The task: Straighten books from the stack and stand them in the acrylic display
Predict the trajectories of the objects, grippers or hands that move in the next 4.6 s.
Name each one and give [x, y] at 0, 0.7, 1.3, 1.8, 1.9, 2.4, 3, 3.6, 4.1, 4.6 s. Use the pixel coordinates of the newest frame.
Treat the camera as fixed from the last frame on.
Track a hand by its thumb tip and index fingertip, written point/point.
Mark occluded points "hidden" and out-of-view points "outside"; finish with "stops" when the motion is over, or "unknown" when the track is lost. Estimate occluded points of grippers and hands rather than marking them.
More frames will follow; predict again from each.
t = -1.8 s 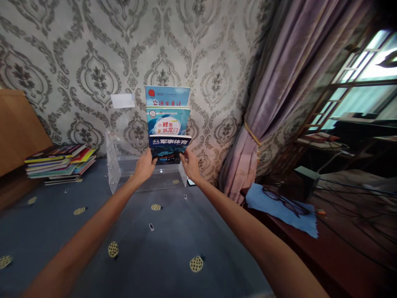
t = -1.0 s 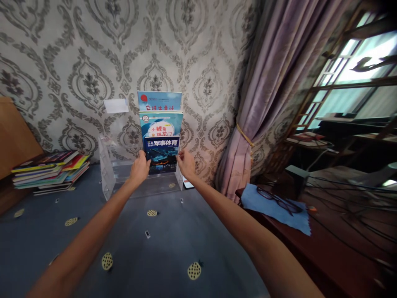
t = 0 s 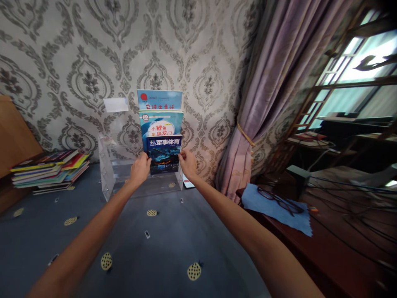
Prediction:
black magazine with pink trim: [48, 157] [48, 157] [48, 157] [48, 157] [48, 157] [50, 157] [51, 158] [42, 168] [43, 189] [45, 225]
left hand: [150, 159]/[149, 160] [151, 162]/[149, 162] [151, 166]/[151, 164] [83, 179]/[85, 175] [67, 175]/[63, 170] [71, 161]/[63, 155] [60, 165]/[61, 164] [43, 188]/[54, 179] [35, 215]/[55, 200] [37, 255]/[54, 238]
right hand: [179, 155]/[178, 156] [181, 159]/[181, 160] [170, 177]/[170, 180] [135, 218]/[134, 222] stops

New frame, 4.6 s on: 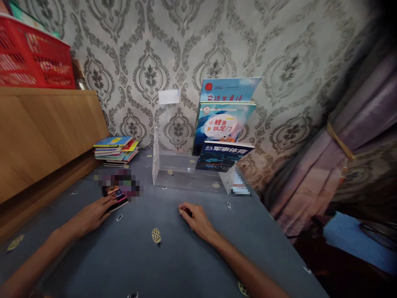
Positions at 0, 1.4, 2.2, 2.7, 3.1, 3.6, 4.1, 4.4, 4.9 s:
black magazine with pink trim: [114, 191] [157, 221] [183, 228] [183, 229] [183, 228] [185, 225] [185, 214] stops
left hand: [108, 212]/[117, 203] [154, 214]/[154, 198] [176, 206]/[180, 202] [176, 206]/[179, 200] [176, 206]/[179, 200] [191, 275]/[198, 234] [192, 248]/[197, 226] [192, 233]/[196, 220] [191, 202]/[196, 197]
right hand: [180, 210]/[177, 212] [180, 210]/[176, 210] [179, 214]/[177, 201] [196, 211]/[195, 200] [196, 210]/[194, 200] [196, 210]/[194, 200] [197, 209]/[194, 200] [197, 209]/[194, 200] [202, 209]/[200, 190]

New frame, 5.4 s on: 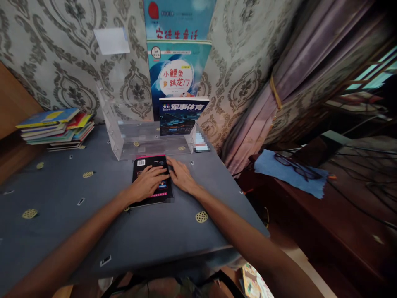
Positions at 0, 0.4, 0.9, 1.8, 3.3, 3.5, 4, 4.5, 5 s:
black magazine with pink trim: [151, 180] [151, 180] [151, 180] [151, 180] [151, 179] [151, 180] [123, 191] [123, 188] [125, 187]
left hand: [159, 181]/[169, 178] [162, 196]/[174, 194] [165, 202]/[172, 197] [135, 210]/[140, 206] [140, 167]/[142, 163] [141, 167]/[143, 162] [143, 170]/[144, 167] [152, 188]/[150, 183] [152, 186]/[148, 186]
right hand: [170, 171]/[165, 157] [169, 172]/[165, 158] [168, 177]/[162, 170] [147, 228]/[144, 207] [161, 163]/[158, 159] [161, 163]/[158, 159] [151, 187]/[147, 185] [158, 177]/[151, 173] [165, 168]/[159, 164]

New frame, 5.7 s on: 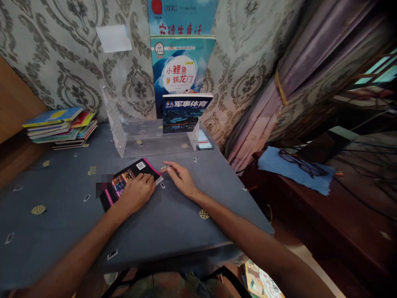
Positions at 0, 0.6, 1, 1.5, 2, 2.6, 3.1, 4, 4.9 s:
black magazine with pink trim: [128, 185] [128, 189] [136, 185] [142, 178] stops
left hand: [155, 182]/[151, 184] [137, 180]/[138, 176] [126, 185]/[125, 182] [137, 183]/[133, 181] [152, 198]/[154, 191] [148, 196]/[152, 191] [152, 199]/[154, 191] [157, 164]/[160, 159] [132, 171]/[131, 164]
right hand: [167, 168]/[162, 162] [160, 181]/[156, 178] [155, 172]/[154, 166] [154, 163]/[154, 158] [155, 164]/[153, 158] [160, 179]/[155, 174] [159, 199]/[156, 201] [159, 199]/[158, 201] [156, 181]/[153, 173]

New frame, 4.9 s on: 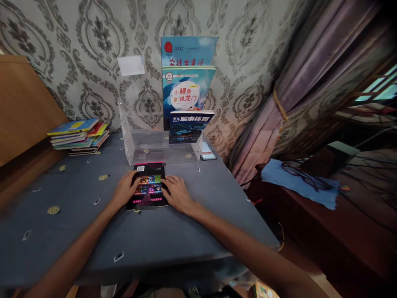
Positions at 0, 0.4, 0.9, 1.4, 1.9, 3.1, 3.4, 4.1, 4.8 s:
black magazine with pink trim: [148, 185] [149, 185] [160, 165] [163, 164] [163, 164] [163, 164] [163, 164] [166, 162] [184, 154]
left hand: [139, 178]/[139, 171] [142, 177]/[141, 172] [150, 162]/[146, 152] [154, 169]/[152, 164] [154, 170]/[152, 164] [155, 170]/[152, 163] [154, 170]/[152, 163] [159, 168]/[156, 161] [176, 160]/[174, 155]
right hand: [161, 188]/[159, 181] [163, 188]/[161, 177] [174, 170]/[173, 165] [181, 173]/[177, 169] [181, 174]/[178, 169] [181, 174]/[177, 167] [182, 174]/[177, 167] [186, 172]/[181, 162] [199, 162]/[197, 153]

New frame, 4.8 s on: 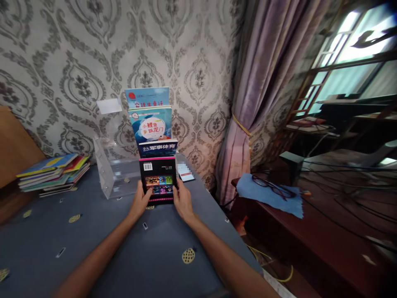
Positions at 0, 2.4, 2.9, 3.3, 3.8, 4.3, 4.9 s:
black magazine with pink trim: [159, 180] [155, 141] [156, 142] [156, 145] [157, 150] stops
left hand: [151, 187]/[149, 182] [146, 150]/[144, 141] unknown
right hand: [174, 187]/[172, 177] [171, 145]/[167, 140] [171, 145]/[169, 139] [172, 149]/[169, 145] [173, 154]/[171, 152] stops

